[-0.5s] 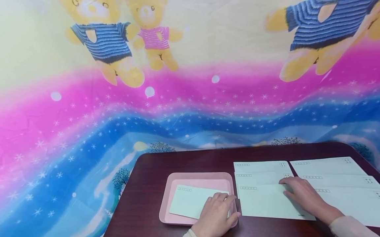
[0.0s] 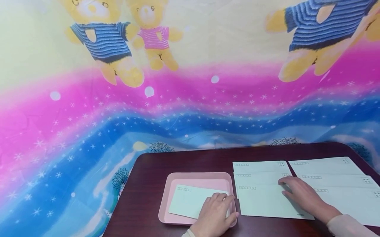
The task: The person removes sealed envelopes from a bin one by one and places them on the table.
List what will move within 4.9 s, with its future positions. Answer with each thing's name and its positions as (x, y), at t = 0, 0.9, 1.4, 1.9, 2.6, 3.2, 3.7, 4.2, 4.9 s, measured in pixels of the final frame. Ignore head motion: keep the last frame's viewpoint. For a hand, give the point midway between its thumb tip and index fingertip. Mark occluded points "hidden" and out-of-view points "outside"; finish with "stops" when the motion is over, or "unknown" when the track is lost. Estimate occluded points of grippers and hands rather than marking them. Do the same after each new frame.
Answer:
left hand: (239, 206) (234, 204) (228, 203) (218, 202) (208, 204) (199, 204) (192, 204) (188, 204) (188, 203)
right hand: (283, 189) (280, 186) (265, 187) (252, 190) (233, 201) (222, 205) (214, 205) (214, 206) (214, 194)

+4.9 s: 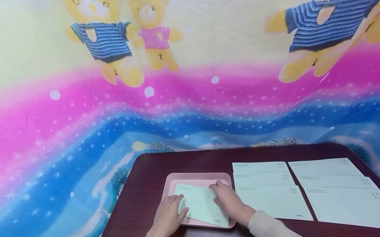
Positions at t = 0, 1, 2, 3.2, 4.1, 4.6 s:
pale green envelope: (200, 204) (201, 194) (211, 183) (236, 182) (260, 192) (274, 203)
left hand: (187, 204) (184, 199) (189, 195) (203, 198) (211, 200) (216, 202)
right hand: (213, 194) (214, 185) (228, 175) (258, 176) (282, 184) (295, 192)

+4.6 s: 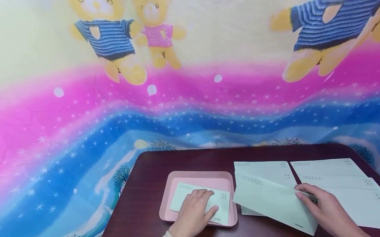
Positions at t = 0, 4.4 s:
left hand: (218, 201) (274, 228)

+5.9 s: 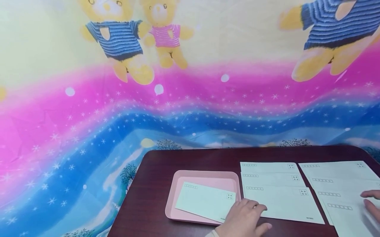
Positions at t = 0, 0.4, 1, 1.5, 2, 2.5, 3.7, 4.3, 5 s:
left hand: (272, 218) (267, 215) (258, 210) (253, 208) (247, 206) (239, 204) (219, 202) (212, 201) (204, 200)

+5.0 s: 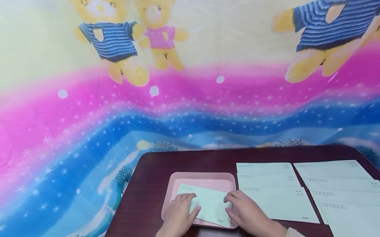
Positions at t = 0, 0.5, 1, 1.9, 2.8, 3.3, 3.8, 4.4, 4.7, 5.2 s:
pale green envelope: (202, 204) (202, 204) (202, 204) (202, 204) (203, 202) (202, 201) (202, 197) (202, 192) (201, 190) (201, 188)
left hand: (200, 202) (196, 202) (192, 201) (191, 202) (190, 200) (188, 199) (187, 199) (186, 198) (185, 196) (184, 195)
right hand: (227, 208) (216, 207) (212, 203) (211, 202) (212, 192) (211, 188) (210, 186) (210, 181) (212, 179) (214, 177)

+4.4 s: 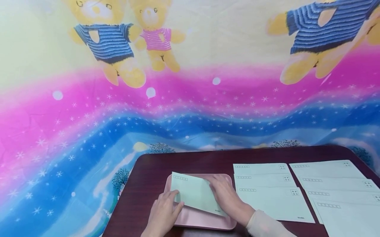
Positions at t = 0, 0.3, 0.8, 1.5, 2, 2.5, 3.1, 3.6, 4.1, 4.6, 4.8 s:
pale green envelope: (198, 194) (197, 192) (198, 189) (203, 186) (209, 186) (216, 187) (221, 188) (228, 189) (235, 191) (241, 193) (244, 193)
left hand: (183, 199) (181, 198) (181, 196) (181, 196) (181, 196) (184, 196) (188, 195) (192, 197) (197, 197) (202, 198) (202, 199)
right hand: (207, 182) (209, 180) (211, 178) (217, 176) (224, 176) (229, 177) (235, 177) (242, 179) (250, 181) (257, 183) (260, 184)

